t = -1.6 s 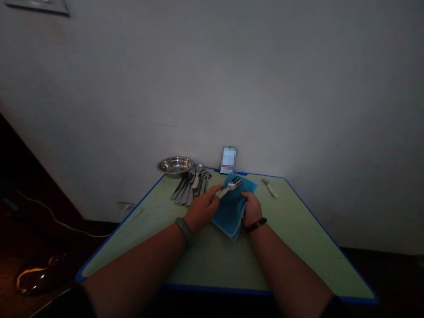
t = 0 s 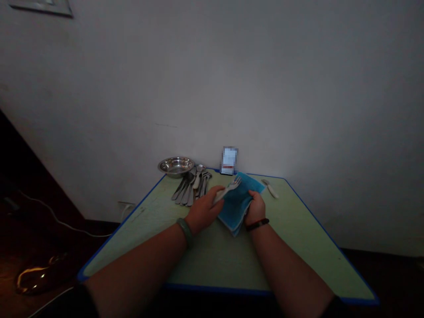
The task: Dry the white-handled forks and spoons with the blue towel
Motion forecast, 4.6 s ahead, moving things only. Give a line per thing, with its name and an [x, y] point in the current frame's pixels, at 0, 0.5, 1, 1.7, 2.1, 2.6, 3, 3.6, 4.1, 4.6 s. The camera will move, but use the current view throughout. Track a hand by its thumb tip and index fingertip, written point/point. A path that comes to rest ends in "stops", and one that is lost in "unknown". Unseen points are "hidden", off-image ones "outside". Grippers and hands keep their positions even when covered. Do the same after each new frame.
left hand: [223, 201]/[224, 189] [226, 201]/[226, 196] [225, 196]/[226, 196] [225, 197]/[220, 197] [222, 199]/[221, 199] [221, 196]/[220, 201] [222, 197]/[220, 194] [223, 206]/[226, 193] stops
right hand: [247, 192]/[244, 188] [240, 194]/[238, 193] [242, 194]/[239, 192] [244, 193]/[238, 189] [247, 192]/[243, 189] [246, 192]/[242, 188] [240, 193]/[236, 190] [237, 193]/[236, 189] [240, 192]/[237, 188] [243, 191]/[240, 188]

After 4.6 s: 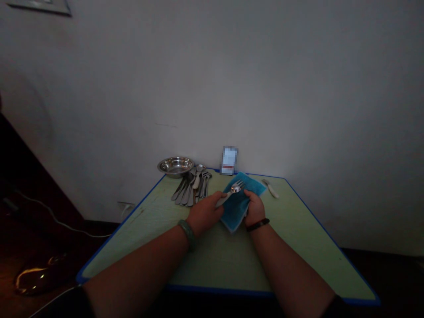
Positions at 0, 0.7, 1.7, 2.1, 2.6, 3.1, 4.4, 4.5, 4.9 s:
left hand: [222, 207]/[226, 196] [222, 205]/[224, 196] [226, 199]/[224, 204] [226, 201]/[224, 208] stops

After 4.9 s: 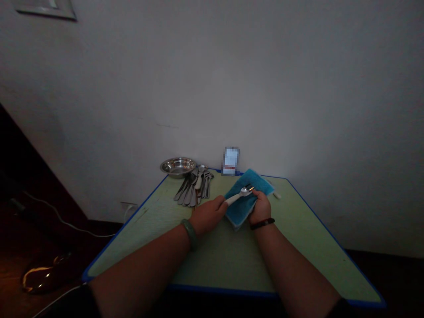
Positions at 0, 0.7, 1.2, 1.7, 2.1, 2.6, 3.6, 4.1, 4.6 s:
blue towel: [244, 198] [239, 204] [239, 204] [239, 204] [239, 204] [241, 201] [240, 202] [239, 202] hidden
right hand: [251, 191]/[251, 188] [245, 195]/[244, 194] [243, 196]/[243, 194] unknown

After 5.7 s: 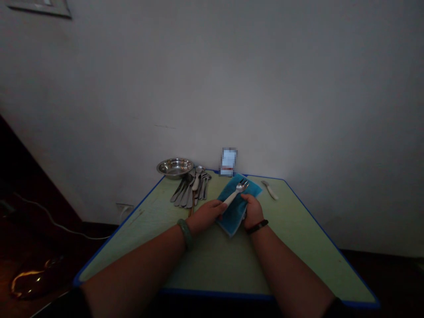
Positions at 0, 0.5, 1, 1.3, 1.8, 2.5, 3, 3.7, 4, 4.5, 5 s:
white-handled fork: [236, 193] [235, 191] [234, 194] [235, 193] [237, 195] [234, 195] [233, 193] [233, 194] [234, 195] [235, 195] [229, 187]
left hand: [227, 204]/[224, 214] [223, 198]/[224, 205] [223, 203]/[224, 210] [225, 203]/[225, 210] [229, 206]/[229, 211] [225, 205]/[226, 201] [223, 206]/[227, 194] [224, 209]/[230, 196] [224, 210]/[230, 196] [224, 211]/[230, 197] [220, 196]/[224, 188]

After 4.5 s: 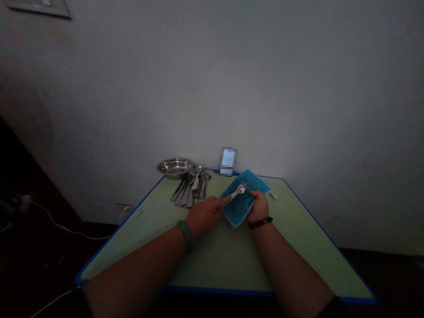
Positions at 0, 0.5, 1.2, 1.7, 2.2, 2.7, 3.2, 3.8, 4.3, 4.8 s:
white-handled fork: [235, 194] [229, 186] [233, 188] [236, 187] [234, 185] [226, 189] [224, 189] [218, 184] [210, 180] [206, 179]
blue towel: [241, 199] [240, 198] [235, 204] [231, 205] [232, 207] [227, 211] [225, 215] stops
left hand: [224, 209]/[231, 196] [220, 195]/[225, 187] [224, 197]/[224, 205] [226, 198]/[223, 203] [228, 200]/[228, 194] [226, 199]/[225, 193] [223, 198]/[223, 193] [219, 193]/[219, 189] [214, 189]/[213, 183] [212, 187]/[210, 181]
right hand: [249, 192]/[246, 186] [246, 194]/[242, 186] [238, 195]/[233, 193] [232, 195]/[229, 193] [231, 194]/[228, 191] [228, 197]/[225, 191] [227, 197]/[223, 194] stops

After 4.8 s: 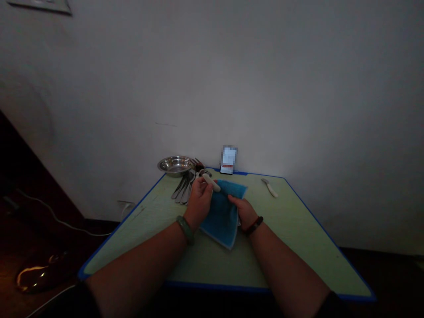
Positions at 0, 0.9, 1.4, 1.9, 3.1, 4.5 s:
white-handled fork: [206, 177] [226, 185] [231, 190] stops
blue towel: [223, 213] [225, 212] [228, 211] [231, 207] [238, 201] [235, 204]
left hand: [212, 185]/[210, 179] [220, 194]/[220, 187] [223, 200]/[224, 195] [225, 203]/[224, 198] [220, 200]/[222, 195] [224, 198]/[224, 193]
right hand: [227, 196]/[221, 190] [229, 197]/[226, 193] [230, 197]/[228, 194] [235, 196]/[230, 193] [246, 194]/[240, 189] [242, 196]/[235, 191]

